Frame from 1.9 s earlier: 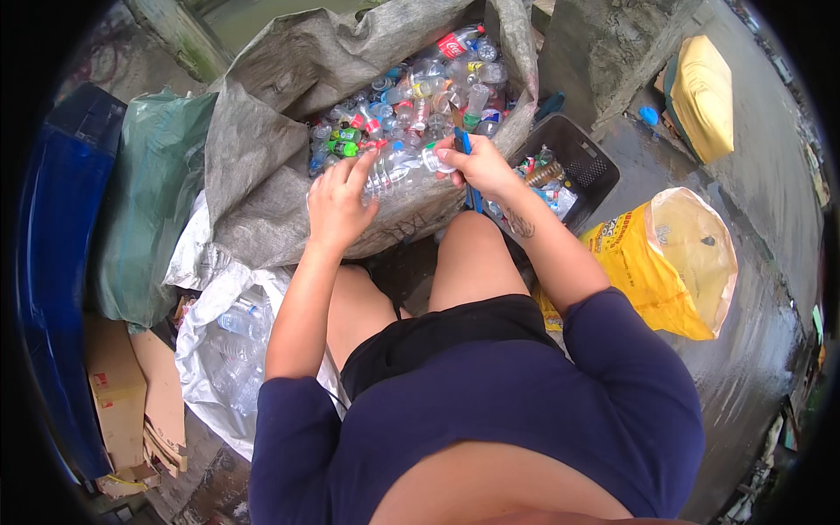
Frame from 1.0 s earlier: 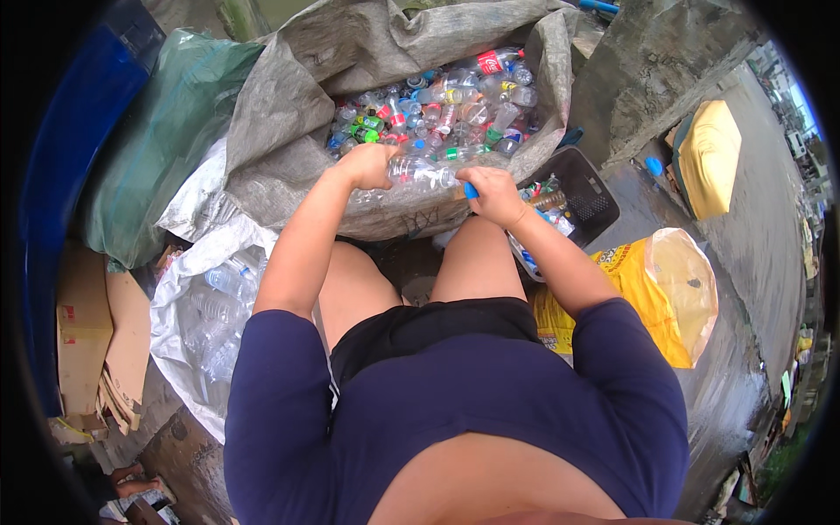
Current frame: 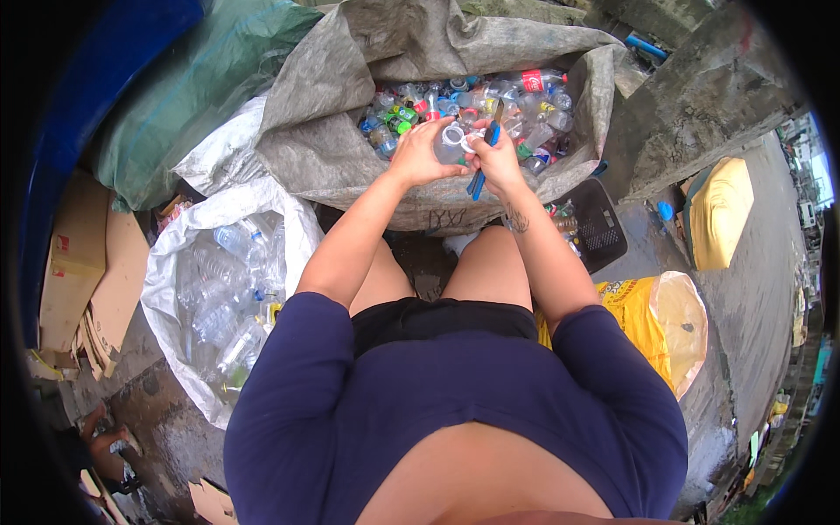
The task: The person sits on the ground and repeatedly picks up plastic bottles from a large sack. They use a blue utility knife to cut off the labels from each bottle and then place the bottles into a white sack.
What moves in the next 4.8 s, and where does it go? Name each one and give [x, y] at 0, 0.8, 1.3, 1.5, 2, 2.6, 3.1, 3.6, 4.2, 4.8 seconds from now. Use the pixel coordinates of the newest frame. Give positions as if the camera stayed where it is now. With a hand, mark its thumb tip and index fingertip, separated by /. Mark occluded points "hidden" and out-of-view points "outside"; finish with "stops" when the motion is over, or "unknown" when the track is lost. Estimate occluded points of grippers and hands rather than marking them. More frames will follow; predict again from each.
blue utility knife: [488, 147] [480, 174] [483, 179] [481, 187] [476, 193] [502, 180] [701, 322] [701, 255] [632, 197] [512, 131]
clear plastic bottle: [449, 146] [442, 166] [425, 157] [421, 155] [419, 147] [371, 171] [219, 148] [182, 284] [211, 313] hidden
left hand: [459, 165]/[452, 118] [456, 176]/[453, 158] [459, 177]/[459, 162] [459, 177]/[460, 163] [460, 169]/[459, 158] [409, 171]/[407, 158] [235, 133]/[232, 129] [137, 267]/[143, 269] [206, 322]/[183, 324] [297, 332]/[278, 318]
right hand: [470, 138]/[476, 127] [464, 159]/[476, 152] [463, 165]/[470, 168] [461, 175]/[466, 175] [457, 178]/[456, 176] [490, 157]/[489, 161] [687, 319]/[696, 330] [690, 253]/[697, 256] [627, 207]/[628, 191] [517, 147]/[520, 140]

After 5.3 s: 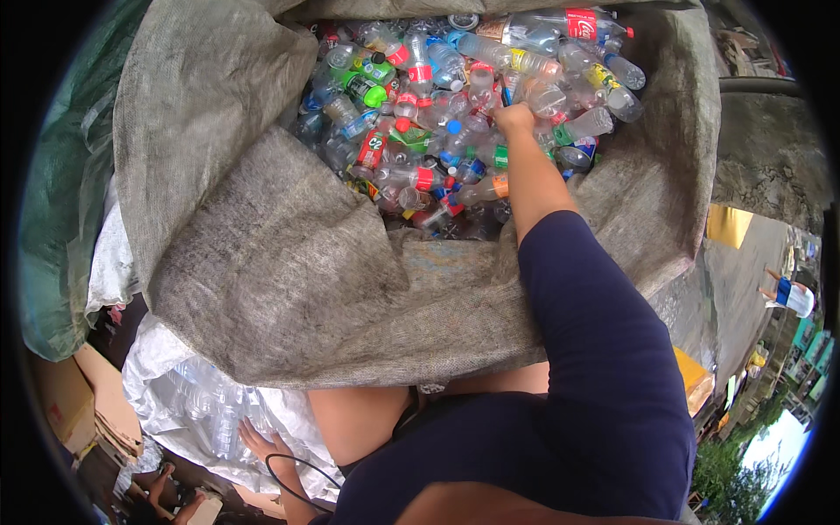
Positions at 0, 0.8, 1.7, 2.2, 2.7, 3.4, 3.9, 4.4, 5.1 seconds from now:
blue utility knife: [507, 96] [550, 267] [651, 420] [612, 405] [719, 385] [747, 375] [547, 155] [523, 158] [579, 376]
clear plastic bottle: [514, 92] [487, 315] [547, 449] [551, 432] [289, 322] [205, 397] [232, 383] hidden hidden
white bottle cap: hidden hidden [613, 429] [597, 410] [708, 381] hidden hidden hidden hidden
clear Sprite bottle: [521, 164] [521, 164] [521, 164] [521, 164] [521, 164] [521, 164] [521, 164] [513, 156] [491, 351]
green Sprite label: [500, 156] [500, 156] [500, 156] [500, 156] [500, 156] [500, 156] [500, 156] [507, 163] [488, 315]
left hand: [270, 430]/[245, 419] [487, 327]/[469, 264] [538, 468]/[572, 421] [561, 436]/[583, 441] [319, 327]/[260, 327] [222, 407]/[185, 400] [268, 402]/[239, 380] [229, 401]/[206, 387] [453, 455]/[522, 317]
right hand: [494, 108]/[518, 109] [510, 322]/[530, 280] [617, 432]/[609, 418] [600, 407]/[595, 412] [727, 381]/[722, 367] [728, 374]/[725, 375] [564, 177]/[563, 162] [536, 182]/[543, 166] [544, 408]/[530, 358]

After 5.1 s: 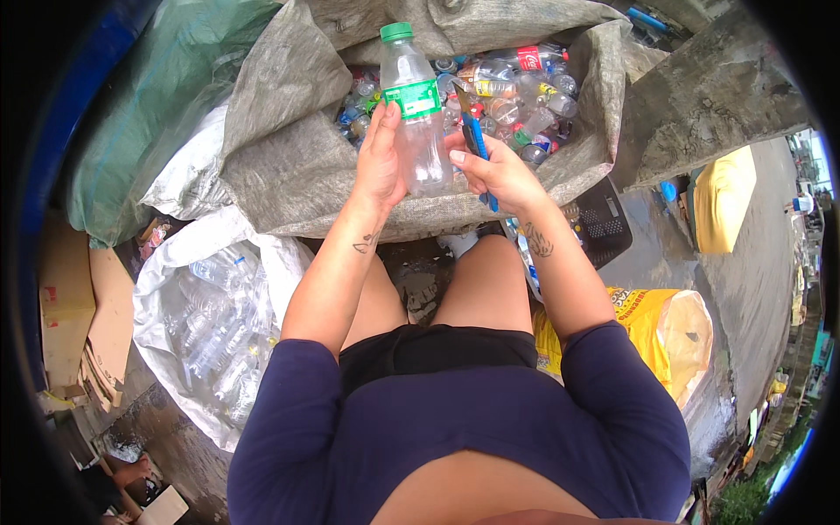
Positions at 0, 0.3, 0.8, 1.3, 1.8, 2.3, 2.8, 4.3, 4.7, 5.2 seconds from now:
blue utility knife: [475, 144] [483, 199] [457, 212] [442, 198] [480, 170] [483, 169] [607, 166] [530, 167] [524, 185] [520, 199]
clear Sprite bottle: [415, 115] [415, 144] [391, 157] [386, 163] [413, 186] [433, 201] [416, 201] [475, 140] [470, 146] [473, 150]
green bottle cap: [396, 33] [398, 60] [357, 62] [350, 71] [389, 97] [424, 111] [418, 114] [489, 90] [485, 86] [503, 98]
green Sprite label: [412, 100] [411, 134] [384, 137] [378, 142] [409, 168] [428, 183] [412, 183] [475, 150] [471, 155] [476, 158]
left hand: [385, 102]/[424, 95] [406, 139]/[403, 112] [354, 150]/[384, 124] [336, 158]/[393, 134] [375, 180]/[423, 158] [460, 230]/[441, 165] [416, 234]/[439, 198] [488, 188]/[463, 147] [490, 193]/[450, 148] [471, 203]/[430, 143]
right hand: [452, 152]/[447, 146] [490, 178]/[463, 193] [463, 225]/[446, 218] [450, 223]/[452, 177] [436, 199]/[465, 150] [449, 186]/[460, 174] [590, 145]/[593, 144] [500, 171]/[517, 167] [501, 162]/[505, 161] [507, 171]/[515, 167]

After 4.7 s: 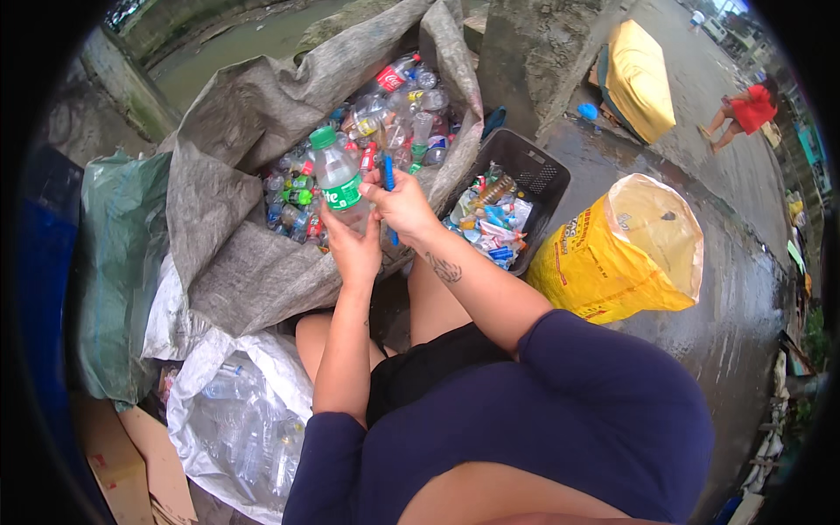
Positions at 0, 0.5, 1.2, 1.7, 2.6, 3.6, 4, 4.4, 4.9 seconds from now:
blue utility knife: [390, 190] [388, 203] [394, 200] [414, 198] [458, 165] [434, 193] [406, 180] [413, 196] [424, 208]
clear Sprite bottle: [341, 188] [345, 188] [340, 194] [336, 192] [394, 209] [391, 265] [388, 249] [385, 271] [386, 277]
green bottle cap: [323, 136] [339, 136] [329, 146] [337, 146] [429, 171] [414, 210] [409, 216] [397, 228] [405, 235]
green Sprite label: [344, 194] [345, 194] [350, 203] [365, 202] hidden hidden hidden hidden hidden
left hand: [376, 214]/[328, 199] [365, 231]/[310, 204] [364, 232]/[327, 212] [351, 225]/[311, 205] [385, 244]/[368, 210] [365, 317]/[402, 288] [372, 310]/[372, 269] [359, 334]/[385, 299] [361, 336]/[388, 300]
right hand: [360, 186]/[364, 182] [362, 189]/[368, 182] [368, 199]/[372, 193] [388, 202]/[387, 192] [437, 164]/[451, 185] [418, 227]/[421, 203] [393, 212]/[399, 204] [418, 230]/[388, 222] [409, 241]/[396, 225]

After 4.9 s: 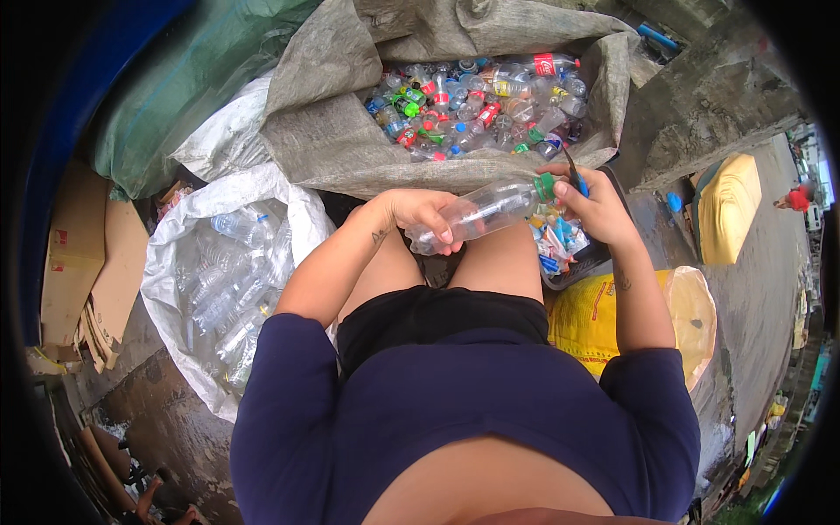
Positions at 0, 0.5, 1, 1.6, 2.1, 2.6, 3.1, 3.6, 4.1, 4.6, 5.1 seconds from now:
blue utility knife: [577, 177] [685, 220] [681, 194] [521, 111] [549, 122] [545, 123] [584, 169] [584, 215] [567, 177] [577, 163] [560, 184]
clear Sprite bottle: [480, 213] [372, 172] [236, 310] hidden hidden hidden hidden hidden hidden hidden hidden
green bottle cap: [547, 186] [669, 217] hidden hidden hidden hidden hidden hidden hidden hidden hidden
clear plastic jar with string: hidden hidden hidden [517, 105] [512, 90] [491, 78] [515, 130] [556, 145] [514, 128] [523, 114] [523, 129]
bottle with yellow-orange label: hidden hidden hidden hidden hidden [428, 55] [491, 129] [420, 81] hidden hidden hidden
left hand: [446, 244]/[477, 231] [367, 213]/[381, 178] [210, 298]/[183, 307] [238, 261]/[215, 244] [247, 207]/[224, 193] [399, 68]/[377, 54] [456, 84]/[456, 76] [370, 59]/[365, 53] [468, 102]/[455, 75] [464, 117]/[457, 125] [462, 101]/[455, 113]
right hand: [551, 193]/[542, 175] [665, 225]/[673, 210] [666, 206]/[683, 190] [512, 121]/[533, 108] [527, 89]/[534, 102] [533, 105]/[525, 100] [543, 181]/[567, 133] [575, 194]/[585, 175] [526, 178]/[561, 141] [535, 157]/[570, 130] [558, 150]/[559, 144]

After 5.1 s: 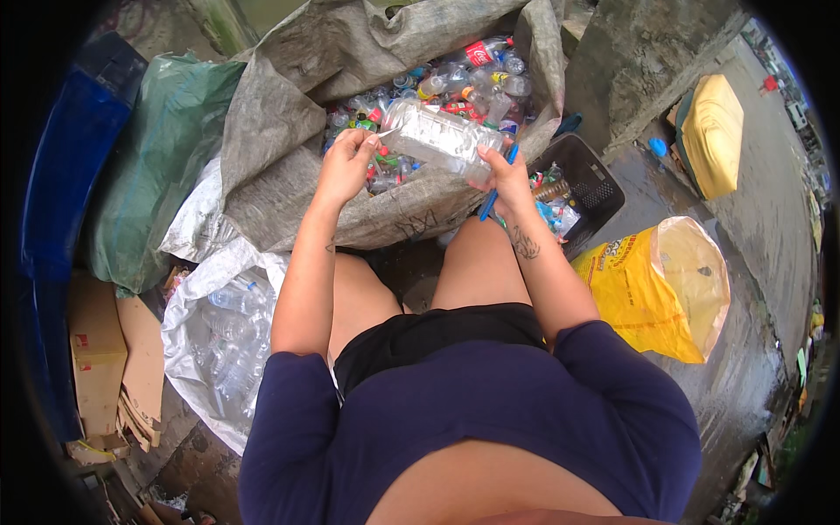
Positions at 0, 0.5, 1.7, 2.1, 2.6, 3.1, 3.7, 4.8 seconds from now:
blue utility knife: [500, 180] [492, 196] [436, 174] [438, 176] [557, 144] [726, 172] [682, 132] [204, 266]
clear plastic jar with string: [442, 139] [446, 141] [374, 175] [389, 185] [482, 140] [697, 160] [646, 130] [198, 394]
left hand: [372, 136]/[373, 149] [395, 145]/[393, 140] [380, 120]/[346, 139] [386, 122]/[362, 143] [469, 104]/[449, 104] [384, 109]/[380, 88] [217, 285]/[209, 276] [216, 463]/[212, 465]
right hand: [483, 148]/[489, 138] [499, 142]/[470, 153] [405, 155]/[408, 165] [414, 170]/[415, 181] [546, 110]/[541, 122] [741, 113]/[739, 123] [676, 101]/[677, 116] [183, 286]/[190, 282]

